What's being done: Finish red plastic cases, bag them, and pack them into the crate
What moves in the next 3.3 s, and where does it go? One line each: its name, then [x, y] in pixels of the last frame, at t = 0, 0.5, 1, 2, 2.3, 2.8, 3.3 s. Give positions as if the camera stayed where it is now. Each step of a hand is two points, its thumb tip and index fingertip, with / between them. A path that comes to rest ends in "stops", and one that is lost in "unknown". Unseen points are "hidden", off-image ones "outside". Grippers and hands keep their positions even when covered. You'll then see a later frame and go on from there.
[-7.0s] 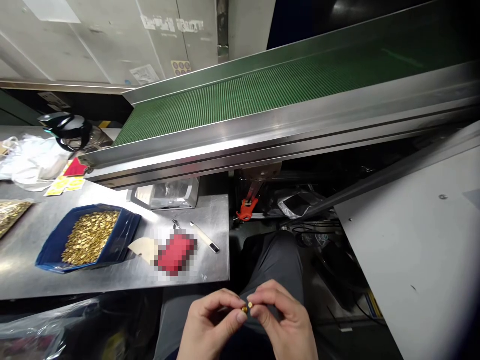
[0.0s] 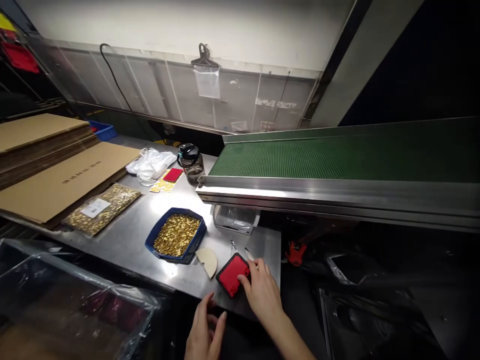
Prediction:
red and black plastic case: [233, 274] [228, 319] outside outside outside outside outside
beige half-round scraper: [208, 262] [208, 262] [206, 258] outside outside outside outside
right hand: [244, 272]/[244, 263] [236, 300]/[236, 291] [207, 269]/[212, 253] outside outside outside outside

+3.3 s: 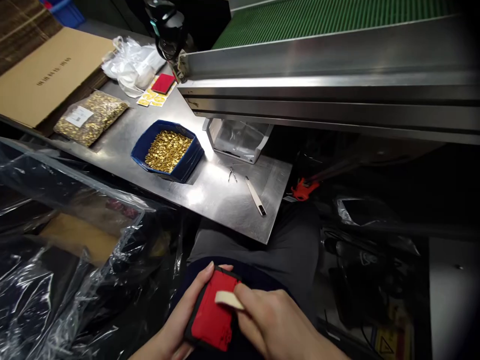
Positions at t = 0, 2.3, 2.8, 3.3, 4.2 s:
red and black plastic case: [214, 311] hidden [190, 275] [183, 278] [198, 277]
beige half-round scraper: [229, 299] [218, 194] [220, 190] stops
orange air blow gun: [305, 189] [305, 189] [297, 195] [272, 296] [235, 276]
right hand: [241, 325]/[236, 324] [224, 190]/[229, 186] [310, 194]/[296, 184] [286, 295]/[274, 287] [243, 290]/[257, 284]

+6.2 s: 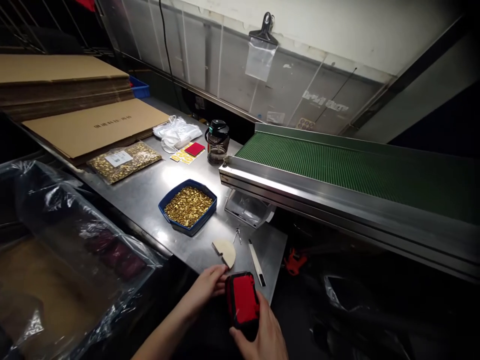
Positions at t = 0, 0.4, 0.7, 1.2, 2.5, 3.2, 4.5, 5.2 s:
red and black plastic case: [243, 299] [244, 275] [244, 273] [244, 273] [244, 273] [244, 273] [246, 295] [228, 339]
small clear plastic bag: hidden hidden hidden [234, 203] [310, 349] [287, 359] [212, 323] [220, 315]
left hand: [228, 263]/[230, 270] [215, 260]/[215, 248] [241, 315]/[246, 319] unknown
right hand: [243, 324]/[257, 290] [247, 269]/[253, 254] [232, 201]/[235, 200] [236, 209]/[235, 210] [315, 350]/outside [297, 341]/[299, 346] [246, 321]/[243, 310] outside

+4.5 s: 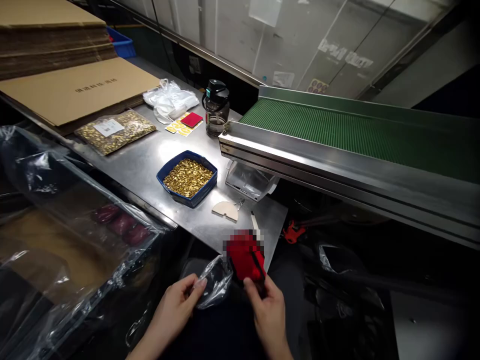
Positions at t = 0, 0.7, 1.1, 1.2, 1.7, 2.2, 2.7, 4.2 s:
red and black plastic case: [246, 258] [230, 293] [236, 288] [240, 287] [247, 309] [228, 302] [216, 310] [263, 348]
small clear plastic bag: [215, 281] [223, 274] [231, 269] [234, 268] [245, 296] [230, 306] [223, 311] [264, 340]
left hand: [206, 279]/[195, 300] [216, 279]/[221, 272] [220, 282]/[222, 286] [226, 281]/[226, 289] [246, 309]/[260, 304] [226, 280]/[226, 264] [220, 284]/[224, 271] [259, 326]/[255, 330]
right hand: [246, 279]/[244, 271] [243, 319]/[239, 320] [244, 305]/[245, 314] [245, 303]/[246, 314] [254, 307]/[252, 315] [253, 314]/[250, 303] [249, 302]/[251, 310] [265, 294]/[267, 303]

